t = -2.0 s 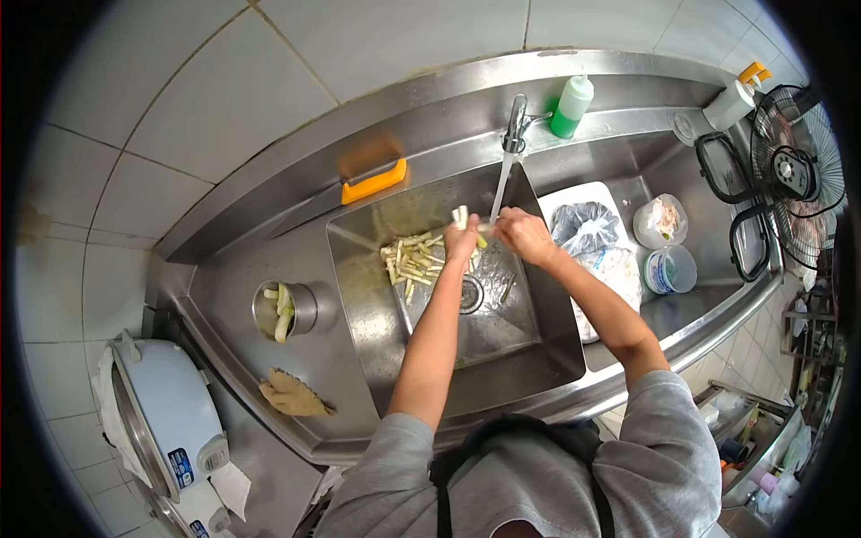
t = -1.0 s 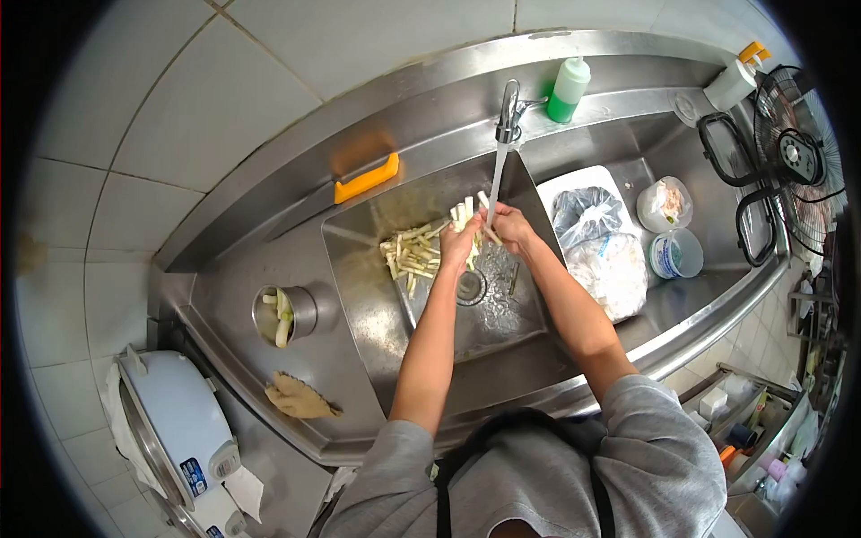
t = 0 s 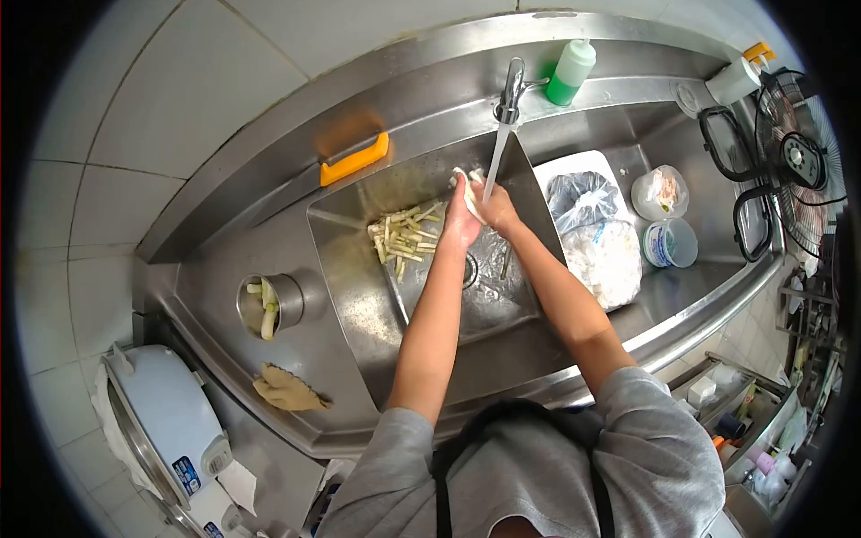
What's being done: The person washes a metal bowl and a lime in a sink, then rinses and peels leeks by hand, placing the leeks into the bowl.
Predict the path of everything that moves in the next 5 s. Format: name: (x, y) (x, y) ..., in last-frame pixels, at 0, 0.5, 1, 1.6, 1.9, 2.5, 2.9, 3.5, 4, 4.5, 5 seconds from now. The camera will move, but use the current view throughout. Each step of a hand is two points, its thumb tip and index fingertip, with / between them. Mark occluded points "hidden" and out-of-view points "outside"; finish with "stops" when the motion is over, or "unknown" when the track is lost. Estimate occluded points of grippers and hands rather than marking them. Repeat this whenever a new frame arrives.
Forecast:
bunch of cut leek pieces: (472, 194) (480, 201) (484, 211) (478, 205) (466, 205) (444, 280) (441, 294) (446, 247) (465, 212) (462, 203) (443, 194)
left hand: (460, 171)/(483, 175) (452, 176)/(481, 175) (470, 216)/(469, 217) (468, 181)/(465, 184) (452, 182)/(466, 182) (443, 264)/(434, 263) (447, 292)/(433, 289) (445, 230)/(447, 230) (466, 190)/(475, 195) (473, 184)/(474, 186) (445, 176)/(426, 176)
right hand: (476, 182)/(479, 177) (471, 197)/(476, 189) (484, 202)/(477, 204) (472, 216)/(471, 208) (461, 195)/(462, 190) (488, 259)/(499, 257) (481, 263)/(488, 264) (458, 215)/(451, 222) (463, 202)/(460, 196) (477, 170)/(457, 186) (467, 218)/(469, 217)

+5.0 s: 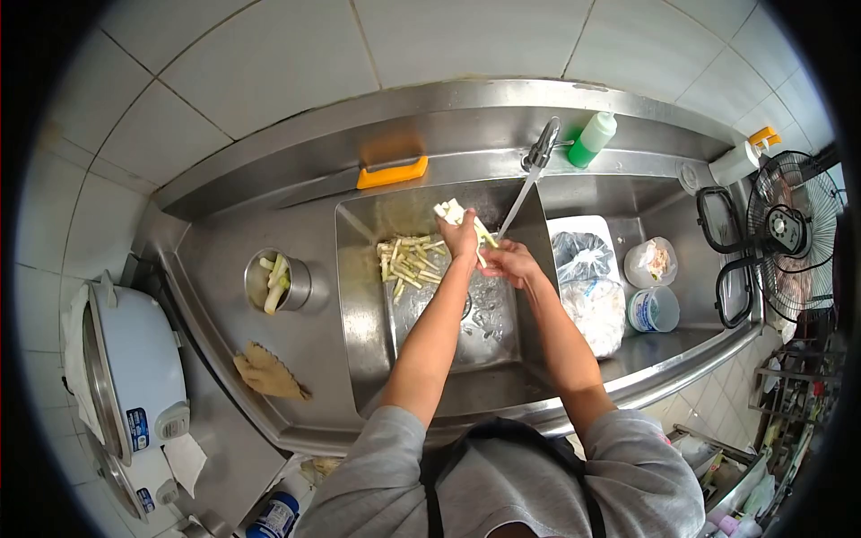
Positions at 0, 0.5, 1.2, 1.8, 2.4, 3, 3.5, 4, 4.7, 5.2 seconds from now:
bunch of cut leek pieces: (463, 223) (497, 218) (262, 279) (270, 277) stops
bunch of cut leek pieces: hidden hidden hidden hidden (441, 271) (492, 253) (485, 254) (483, 251) (475, 257) (455, 295)
left hand: (470, 207)/(453, 203) (504, 206)/(488, 202) (266, 266)/(247, 246) (267, 257)/(256, 243) (411, 305)/(407, 301) (474, 218)/(492, 238) (461, 223)/(481, 230) (477, 233)/(485, 236) (476, 242)/(479, 256) (464, 299)/(459, 299)
right hand: (483, 245)/(483, 246) (521, 226)/(502, 221) (315, 250)/(317, 243) (422, 271)/(426, 265) (438, 273)/(437, 273) (492, 252)/(485, 262) (492, 272)/(486, 281) (487, 225)/(483, 219) (480, 229)/(479, 243) (488, 252)/(498, 243)

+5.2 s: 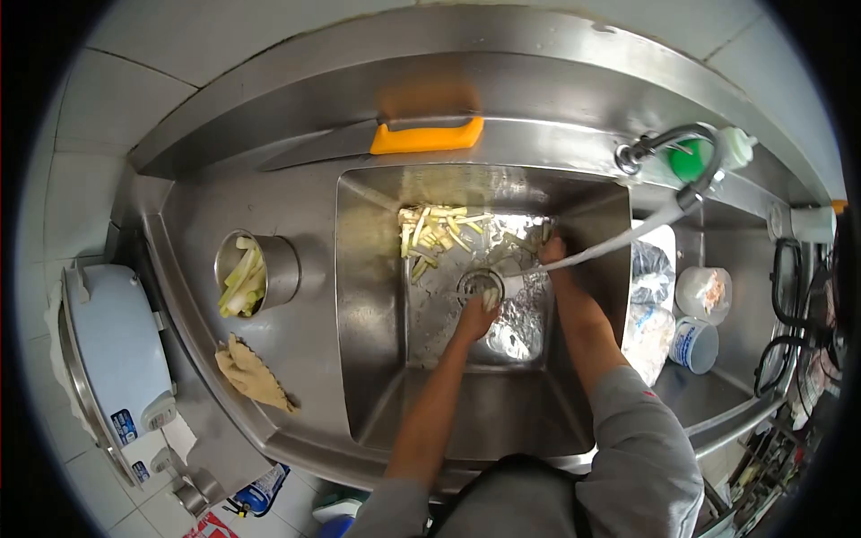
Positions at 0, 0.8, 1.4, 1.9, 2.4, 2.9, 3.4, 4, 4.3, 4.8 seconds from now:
bunch of cut leek pieces: (488, 297) (517, 264) (498, 262) (564, 245) (581, 236) (559, 255) (526, 258) (288, 249) (228, 286) (235, 271)
left hand: (499, 306)/(493, 303) (532, 274)/(532, 277) (508, 264)/(500, 263) (585, 241)/(581, 238) (596, 223)/(590, 221) (569, 261)/(560, 250) (538, 256)/(535, 245) (263, 301)/(314, 252) (331, 299)/(349, 283) (399, 289)/(404, 280)
right hand: (534, 239)/(547, 228) (531, 232)/(527, 251) (556, 232)/(549, 230) (584, 233)/(576, 226) (635, 204)/(634, 190) (628, 182)/(641, 168) (661, 159)/(665, 136) (290, 277)/(277, 235) (216, 287)/(205, 285) (362, 219)/(357, 217)

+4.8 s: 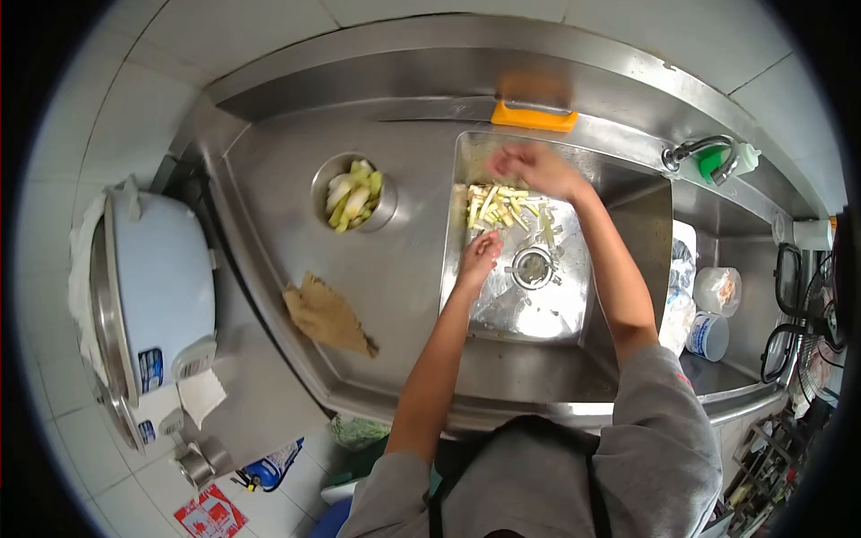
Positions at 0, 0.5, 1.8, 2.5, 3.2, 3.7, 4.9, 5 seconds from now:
bunch of cut leek pieces: hidden hidden (486, 237) (542, 238) (548, 252) (547, 264) (544, 236) (544, 237)
left hand: (498, 239)/(497, 234) (492, 270)/(485, 267) (478, 261)/(480, 260) (530, 227)/(527, 225) (541, 249)/(538, 255) (516, 249)/(524, 248) (539, 227)/(539, 229) (542, 224)/(541, 228)
right hand: (505, 163)/(494, 164) (491, 229)/(501, 216) (485, 238)/(490, 235) (535, 238)/(536, 237) (544, 249)/(538, 250) (542, 255)/(544, 254) (546, 238)/(544, 235) (545, 237)/(545, 235)

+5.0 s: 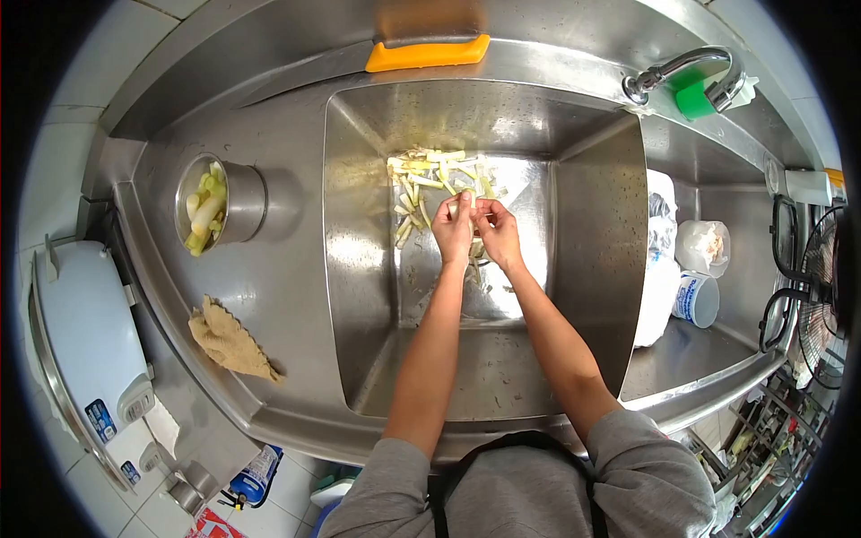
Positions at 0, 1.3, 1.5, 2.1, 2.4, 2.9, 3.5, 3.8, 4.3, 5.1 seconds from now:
bunch of cut leek pieces: (472, 206) (469, 214) (492, 217) (449, 252) (415, 259) (438, 215) (580, 195) (594, 191) (549, 184) (559, 196)
left hand: (465, 191)/(467, 195) (441, 203)/(444, 207) (427, 220)/(428, 226) (457, 253)/(454, 251) (419, 246)/(421, 247) (445, 199)/(443, 193) (595, 167)/(573, 143) (608, 173)/(575, 131) (545, 164)/(522, 156) (538, 156)/(561, 162)
right hand: (473, 206)/(474, 203) (465, 203)/(472, 208) (504, 191)/(497, 195) (465, 201)/(472, 200) (430, 186)/(429, 173) (450, 211)/(451, 215) (694, 51)/(685, 75) (700, 69)/(680, 74) (552, 176)/(557, 176) (549, 177)/(543, 171)

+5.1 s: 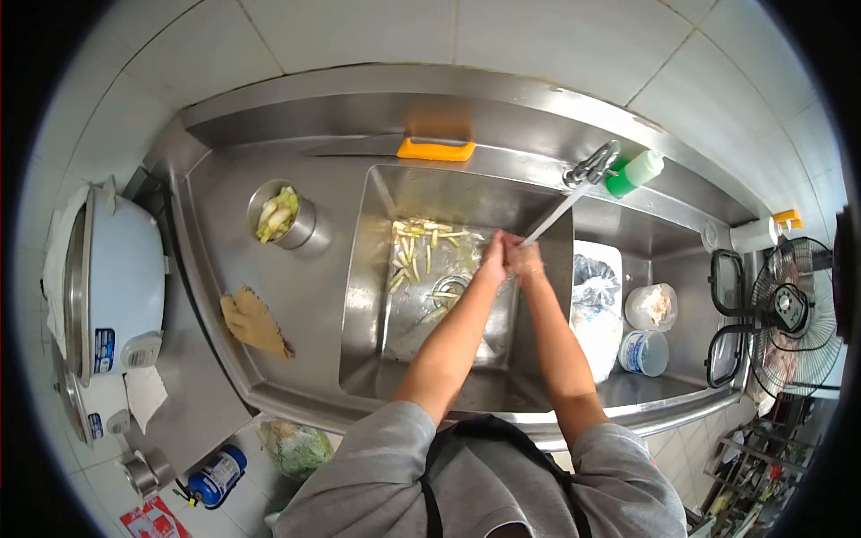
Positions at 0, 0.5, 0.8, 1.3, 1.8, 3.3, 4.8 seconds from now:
bunch of cut leek pieces: (510, 253) (509, 245) (511, 253) (367, 185) (273, 203) (268, 211) (268, 211)
bunch of cut leek pieces: hidden hidden hidden hidden (442, 230) (522, 232) (523, 246)
left hand: (499, 226)/(514, 231) (519, 238)/(516, 233) (514, 263)/(515, 249) (371, 197)/(369, 175) (278, 195)/(272, 178) (526, 224)/(532, 226) (526, 236)/(513, 235)
right hand: (503, 239)/(501, 236) (518, 239)/(512, 234) (585, 188)/(578, 192) (597, 159)/(597, 154) (454, 240)/(451, 230) (528, 247)/(523, 251) (528, 238)/(521, 239)

